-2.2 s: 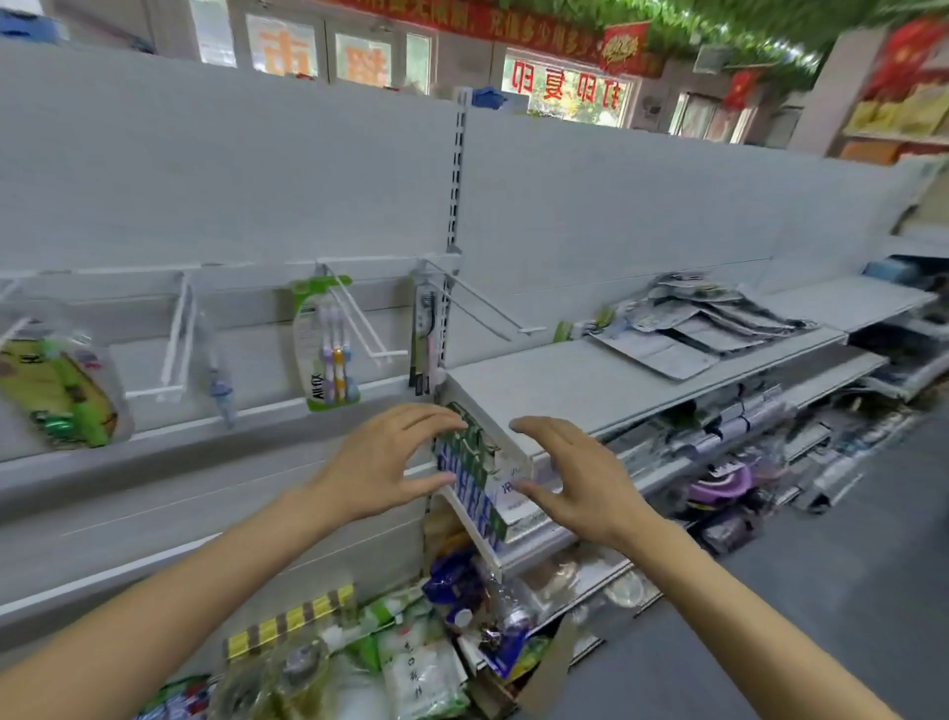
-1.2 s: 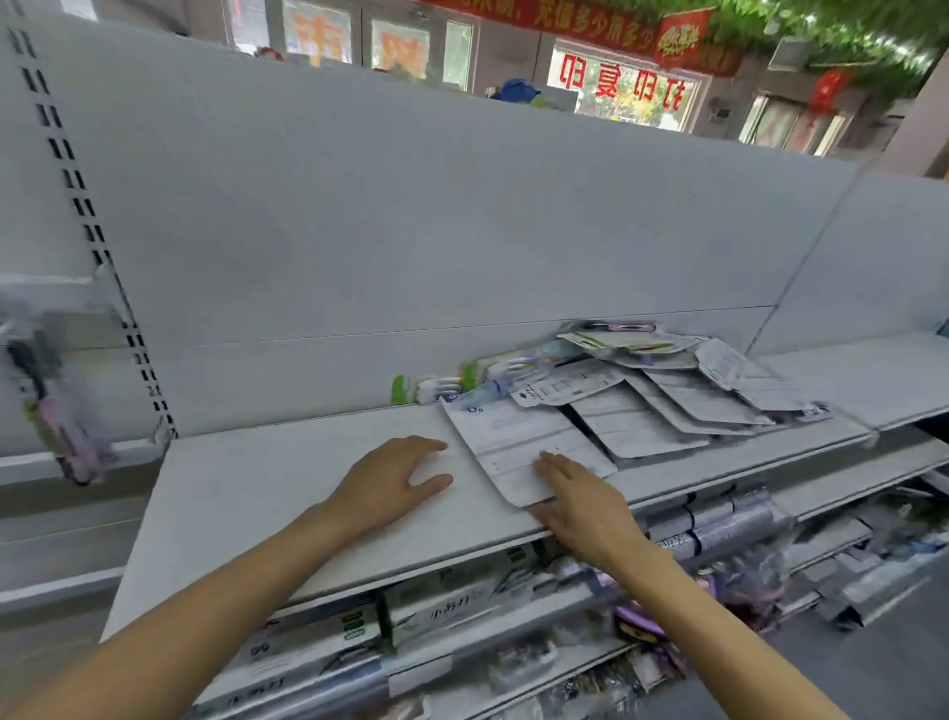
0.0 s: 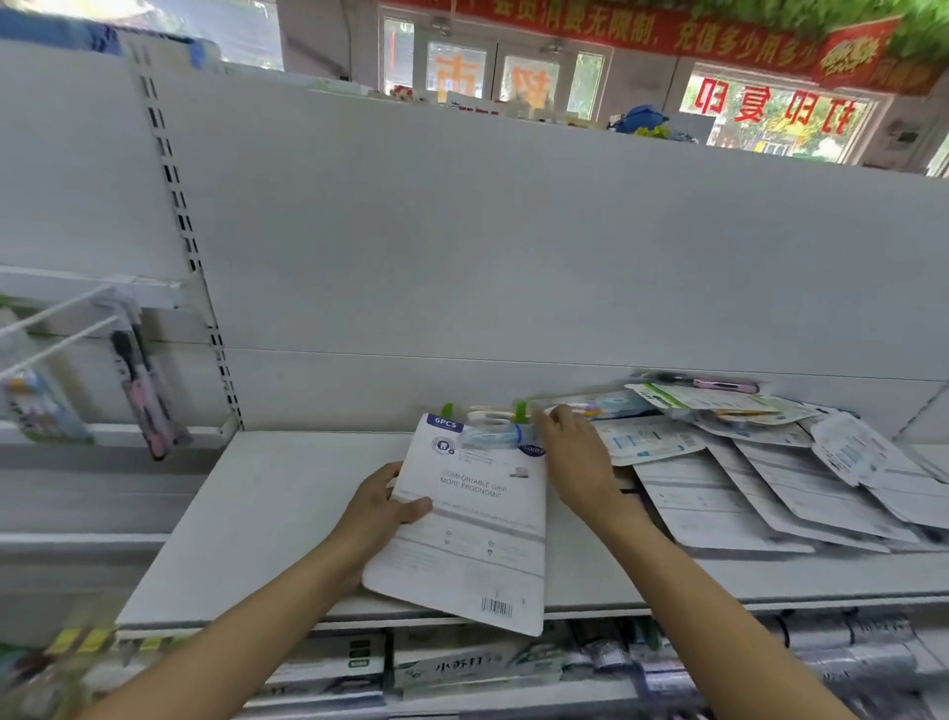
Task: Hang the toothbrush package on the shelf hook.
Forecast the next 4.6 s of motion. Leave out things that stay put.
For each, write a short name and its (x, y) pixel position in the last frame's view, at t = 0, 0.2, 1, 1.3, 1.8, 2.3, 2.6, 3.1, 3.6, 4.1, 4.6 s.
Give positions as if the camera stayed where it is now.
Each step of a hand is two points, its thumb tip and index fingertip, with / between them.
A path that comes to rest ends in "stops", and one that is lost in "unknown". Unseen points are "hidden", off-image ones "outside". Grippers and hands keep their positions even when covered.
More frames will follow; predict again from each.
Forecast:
white six-pack of toothbrushes: (467, 523) (429, 520) (161, 547) outside outside outside outside outside outside outside outside
blue toothbrush in clear case: (501, 430) (477, 424) (312, 423) (183, 513) outside outside outside outside outside outside outside
left hand: (429, 502)/(427, 475) (392, 505)/(389, 474) (105, 518)/(125, 503) outside outside outside outside outside outside outside outside
right hand: (566, 460)/(544, 425) (525, 445)/(526, 418) (348, 398)/(370, 406) (175, 454)/(206, 448) outside outside outside outside outside outside outside

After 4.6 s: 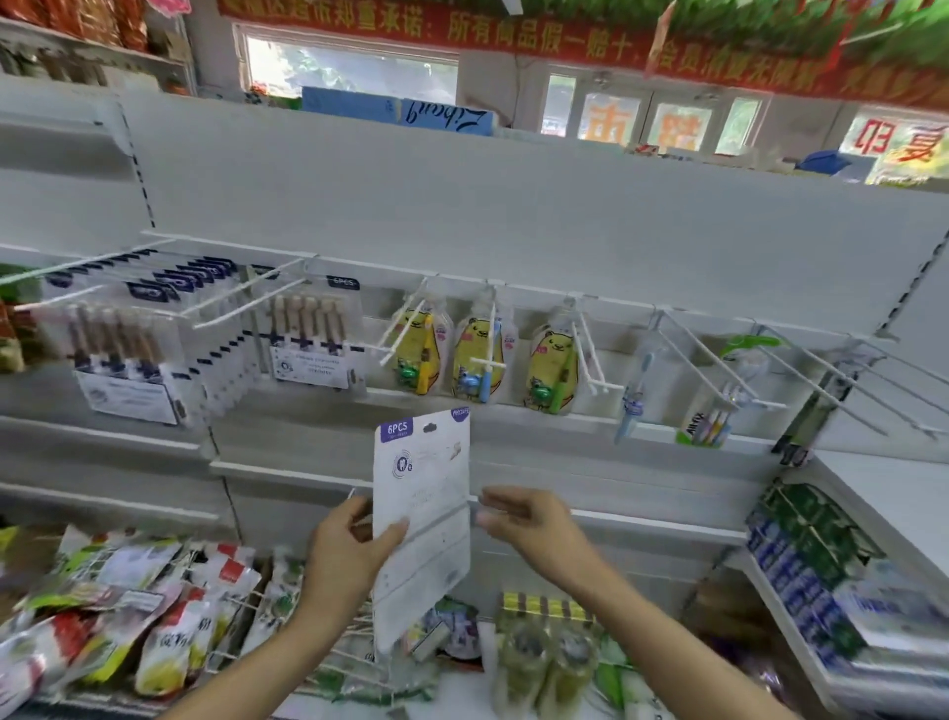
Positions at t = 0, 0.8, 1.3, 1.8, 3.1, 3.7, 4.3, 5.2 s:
white six-pack of toothbrushes: (421, 523) (172, 454) outside (40, 369) (66, 345) hidden hidden hidden
left hand: (406, 525)/(401, 499) (167, 495)/(123, 424) outside (13, 420)/(24, 401) (259, 456)/(288, 417) (616, 547)/(633, 488) (885, 537)/(892, 491) outside
right hand: (476, 522)/(481, 491) (243, 440)/(235, 436) (89, 378)/(73, 374) (111, 359)/(111, 354) (324, 463)/(340, 422) (695, 579)/(703, 508) outside outside

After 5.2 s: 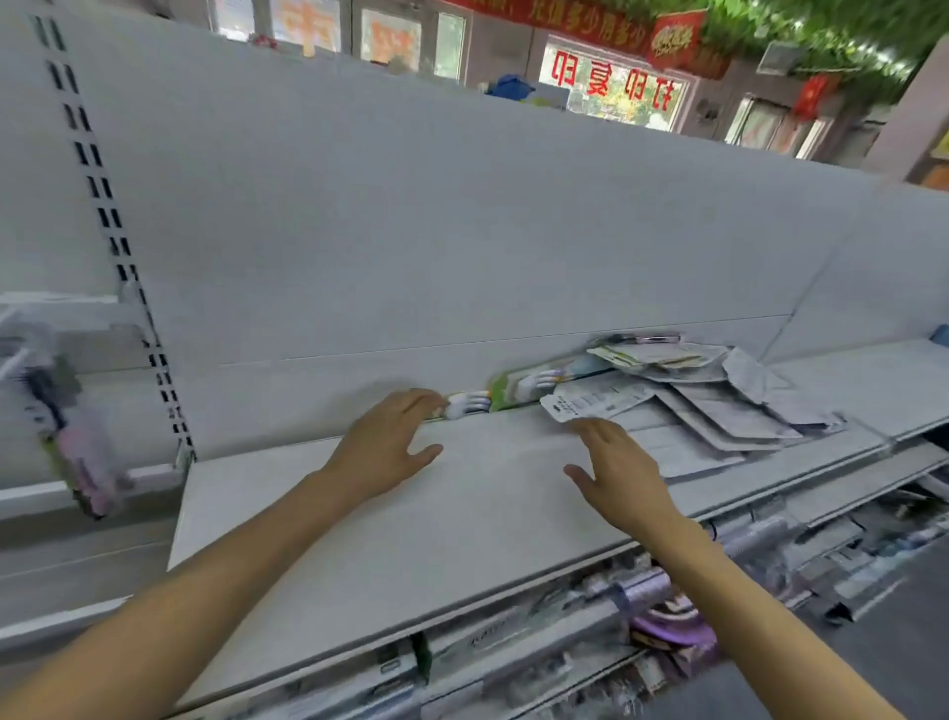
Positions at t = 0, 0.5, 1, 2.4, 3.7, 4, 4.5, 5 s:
green three-pack of toothbrushes: (457, 404) (472, 400) (466, 400) (483, 373) (376, 490) (244, 621) outside hidden
green three-pack of toothbrushes: (531, 384) (531, 384) (529, 385) (532, 370) (462, 476) (334, 609) outside hidden
left hand: (440, 444)/(444, 401) (443, 432)/(454, 395) (452, 431)/(437, 390) (471, 330)/(469, 336) (340, 481)/(340, 487) (190, 621)/(193, 611) outside unknown
right hand: (568, 466)/(572, 426) (609, 444)/(593, 410) (568, 417)/(547, 387) (552, 381)/(548, 366) (460, 474)/(458, 463) (352, 574)/(346, 550) outside outside

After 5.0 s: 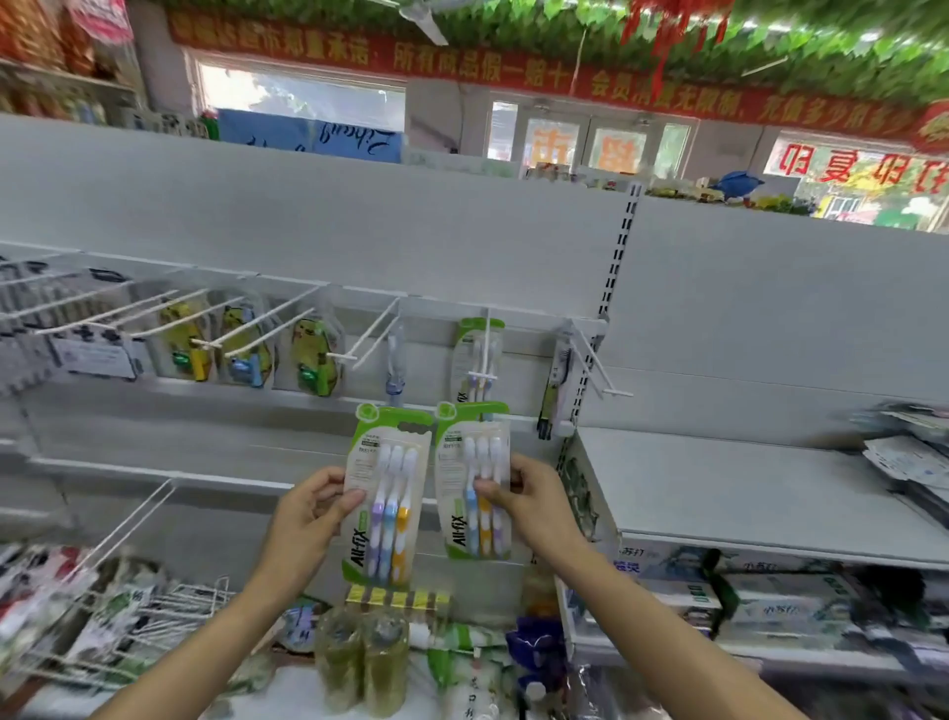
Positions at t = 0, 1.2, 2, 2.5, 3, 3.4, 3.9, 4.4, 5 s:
green three-pack of toothbrushes: (385, 499) (407, 467) (426, 470) (442, 457) (442, 467) (449, 451) (471, 432) (474, 397) (477, 386)
green three-pack of toothbrushes: (473, 482) (467, 394) (478, 361) (477, 334) (477, 334) (477, 334) (477, 334) hidden hidden
left hand: (369, 494)/(367, 485) (385, 461)/(390, 451) (410, 458)/(408, 452) (423, 451)/(426, 445) (445, 502)/(437, 465) (451, 487)/(447, 458) (466, 462)/(460, 440) (455, 427)/(459, 422) (460, 419)/(464, 412)
right hand: (479, 482)/(473, 473) (479, 411)/(476, 404) (480, 376)/(479, 391) (479, 458)/(473, 424) (449, 449)/(444, 434) (455, 433)/(450, 418) (476, 415)/(475, 400) (481, 377)/(482, 372) (484, 370)/(501, 394)

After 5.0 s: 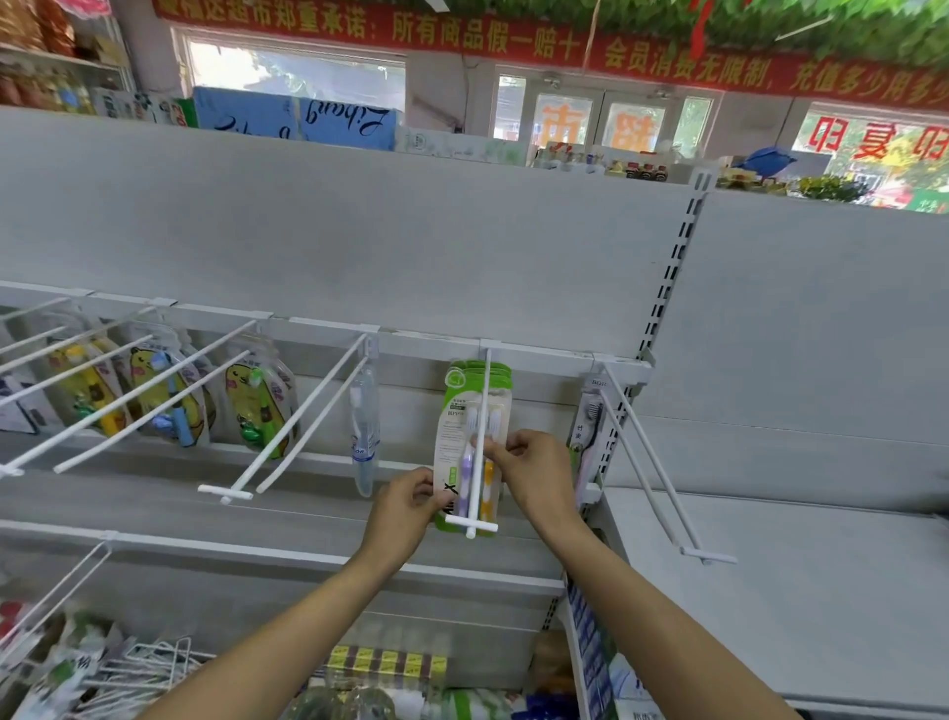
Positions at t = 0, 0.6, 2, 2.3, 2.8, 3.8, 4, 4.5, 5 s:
green three-pack of toothbrushes: (472, 448) (474, 424) stops
yellow bear toothbrush pack: hidden hidden outside outside outside outside (901, 591) outside outside
green three-pack of toothbrushes: hidden hidden outside outside outside outside (931, 549) (704, 606) (490, 612)
left hand: (448, 498)/(453, 488) (474, 591)/(489, 534) outside outside outside (869, 522)/(881, 524) (804, 531)/(816, 522) (662, 652)/(614, 598) (359, 641)/(366, 609)
right hand: (480, 437)/(504, 469) (564, 606)/(566, 544) outside outside outside outside outside (748, 627)/(744, 621) (497, 639)/(490, 636)

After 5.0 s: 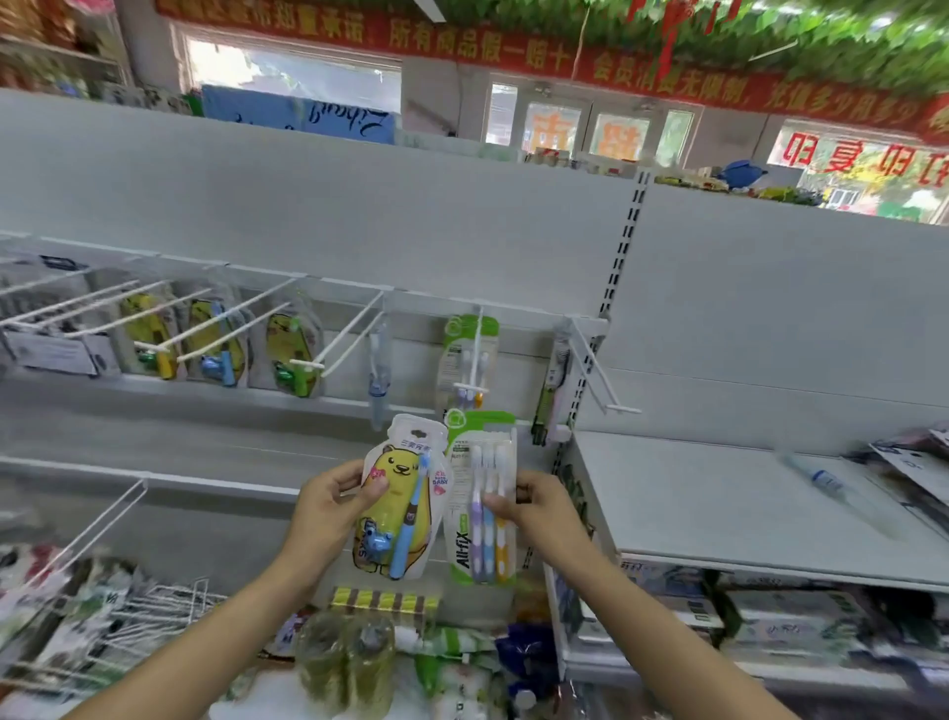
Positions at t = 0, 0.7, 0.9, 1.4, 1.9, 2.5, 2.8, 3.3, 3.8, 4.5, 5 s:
yellow bear toothbrush pack: (400, 499) (339, 493) (350, 491) (382, 495) (378, 500) (357, 494) (356, 488) (294, 476) (67, 452) (5, 408) (32, 396)
green three-pack of toothbrushes: (480, 497) (433, 460) (436, 458) (455, 448) (461, 423) (465, 401) (464, 395) (447, 398) stops
left hand: (394, 471)/(395, 464) (331, 479)/(336, 463) (353, 473)/(349, 461) (378, 477)/(379, 467) (373, 484)/(372, 476) (341, 490)/(346, 475) (340, 484)/(343, 469) (290, 466)/(291, 458) (96, 448)/(120, 451) (49, 453)/(63, 437) (63, 440)/(75, 423)
right hand: (486, 496)/(481, 495) (437, 461)/(432, 450) (439, 462)/(434, 450) (458, 449)/(451, 438) (469, 423)/(462, 418) (476, 394)/(467, 397) (458, 425)/(467, 431) (335, 500)/(338, 479) (139, 448)/(136, 433) (69, 397)/(75, 382) (99, 384)/(106, 373)

